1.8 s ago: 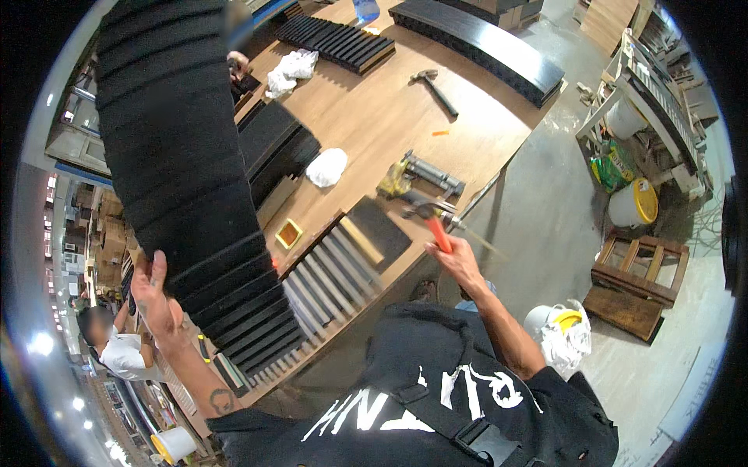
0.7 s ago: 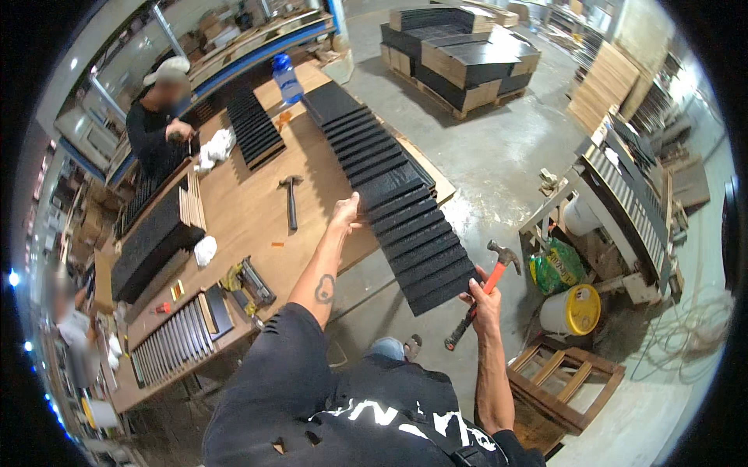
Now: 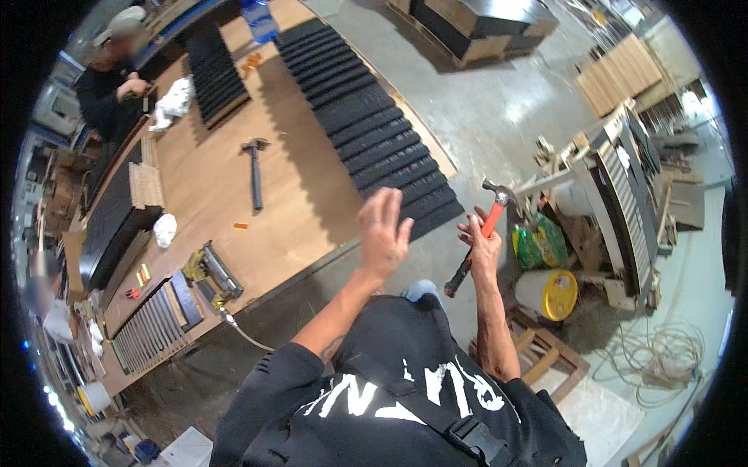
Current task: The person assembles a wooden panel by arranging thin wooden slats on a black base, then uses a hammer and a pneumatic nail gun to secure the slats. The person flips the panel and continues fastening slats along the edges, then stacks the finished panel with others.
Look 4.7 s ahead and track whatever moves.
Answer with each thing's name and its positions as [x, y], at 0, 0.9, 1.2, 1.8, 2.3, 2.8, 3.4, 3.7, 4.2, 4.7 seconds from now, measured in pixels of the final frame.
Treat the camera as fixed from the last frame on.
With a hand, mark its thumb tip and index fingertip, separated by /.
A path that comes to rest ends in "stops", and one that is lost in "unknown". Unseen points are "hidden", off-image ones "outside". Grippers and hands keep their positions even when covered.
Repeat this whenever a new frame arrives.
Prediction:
long black slatted panel: [359, 120] [364, 114] [364, 117] [364, 114] [374, 108] [367, 92] [330, 103] [318, 81] [316, 84] [319, 77]
claw hammer with red and black handle: [484, 231] [513, 222] [509, 212] [528, 216] [553, 222] [544, 140] [499, 54] [451, 35] [388, 8] [307, 21]
left hand: [410, 223]/[396, 194] [441, 224]/[438, 209] [443, 220]/[439, 206] [392, 251]/[388, 235] [444, 219]/[440, 205] [437, 152]/[426, 153] [312, 44]/[306, 41] [315, 42]/[305, 44] [284, 59]/[272, 64] [283, 61]/[273, 66]
right hand: [474, 218]/[477, 210] [497, 240]/[494, 231] [488, 233]/[485, 222] [512, 239]/[505, 227] [536, 239]/[529, 227] [531, 148]/[525, 140] [486, 57]/[483, 58] [441, 35]/[439, 38] [373, 10]/[377, 17] [285, 26]/[294, 34]

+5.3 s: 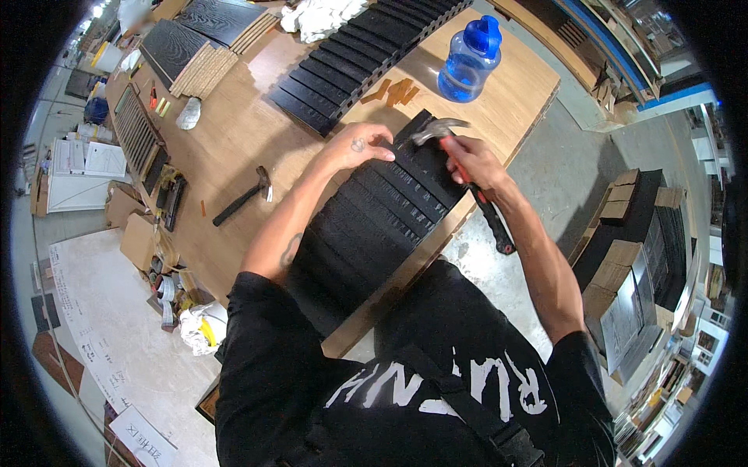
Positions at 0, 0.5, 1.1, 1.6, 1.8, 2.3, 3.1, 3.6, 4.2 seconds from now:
long black slatted panel: [360, 231] [319, 267] [299, 272] [288, 313] [289, 317] [287, 322] [299, 312] [304, 302] [315, 296]
claw hammer with red and black handle: [470, 177] [505, 323] [397, 389] [294, 397] [282, 394] [286, 392] [301, 390] [306, 405] [300, 413]
left hand: [392, 160]/[387, 138] [259, 271]/[254, 257] [226, 355]/[222, 338] [244, 347]/[244, 324] [246, 343]/[245, 321] [242, 342]/[243, 313] [238, 334]/[240, 305] [237, 334]/[240, 302] [239, 338]/[241, 318]
right hand: [445, 142]/[444, 156] [529, 297]/[523, 282] [390, 376]/[389, 359] [285, 386]/[300, 375] [281, 383]/[285, 378] [284, 385]/[285, 386] [295, 378]/[311, 367] [308, 391]/[317, 388] [310, 408]/[313, 402]

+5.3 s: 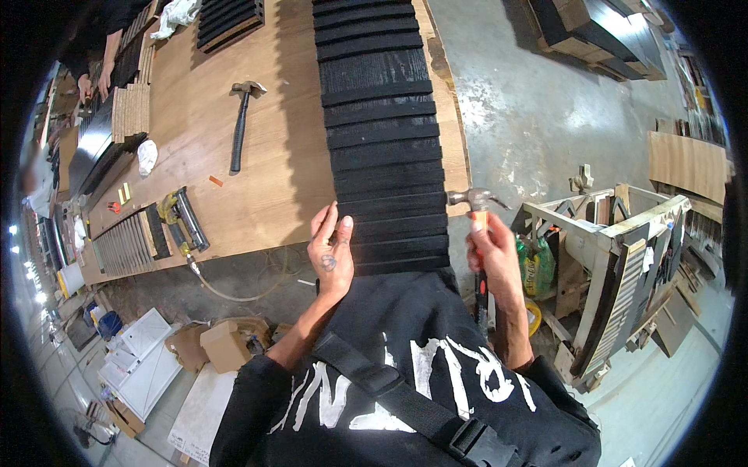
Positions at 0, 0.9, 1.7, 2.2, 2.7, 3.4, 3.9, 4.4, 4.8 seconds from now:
claw hammer with red and black handle: [479, 251] [486, 230] [483, 213] [479, 209] [477, 194] [480, 175] [479, 151] [465, 104] [445, 98]
left hand: [347, 219]/[335, 203] [348, 197]/[335, 183] [347, 182]/[331, 164] [347, 183]/[331, 165] [343, 162]/[325, 145] [335, 139]/[321, 126] [333, 119]/[319, 108] [324, 75]/[313, 71] [331, 79]/[318, 67]
right hand: [476, 220]/[468, 216] [479, 192]/[470, 189] [476, 171]/[468, 169] [475, 166]/[467, 167] [471, 148]/[464, 148] [472, 128]/[465, 131] [471, 105]/[464, 111] [452, 60]/[450, 66] [420, 62]/[430, 67]

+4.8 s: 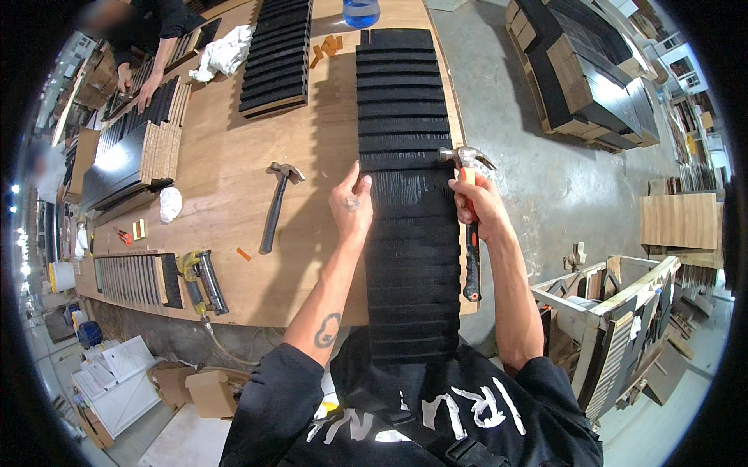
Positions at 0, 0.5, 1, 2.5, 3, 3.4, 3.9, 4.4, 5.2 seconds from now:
claw hammer with red and black handle: [470, 216] [482, 219] [480, 198] [471, 163] [474, 191] [482, 203] [469, 178] [414, 118] [483, 188]
left hand: [368, 180]/[356, 164] [368, 177]/[355, 162] [362, 155]/[347, 144] [357, 113]/[356, 115] [366, 155]/[353, 146] [363, 156]/[351, 149] [366, 139]/[356, 131] [373, 158]/[364, 155] [374, 160]/[358, 151]
right hand: [452, 180]/[460, 185] [485, 171]/[475, 175] [477, 151]/[467, 157] [465, 113]/[451, 116] [471, 145]/[460, 156] [482, 157]/[471, 164] [456, 138]/[458, 144] [386, 118]/[398, 115] [475, 147]/[470, 148]

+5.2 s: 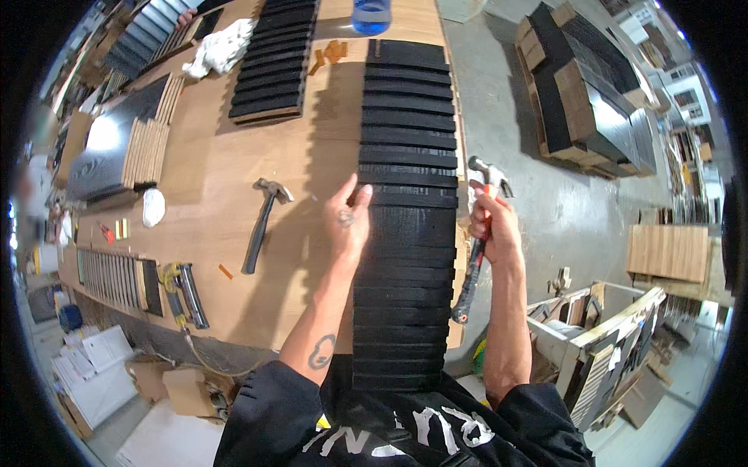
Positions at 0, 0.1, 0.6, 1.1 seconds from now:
claw hammer with red and black handle: [480, 231] [473, 236] [469, 218] [473, 196]
left hand: [369, 188]/[352, 175] [366, 187]/[350, 174] [363, 163]/[350, 156] [361, 135]/[354, 131]
right hand: [478, 187]/[472, 186] [470, 191]/[467, 195] [460, 175]/[459, 177] [463, 153]/[456, 145]

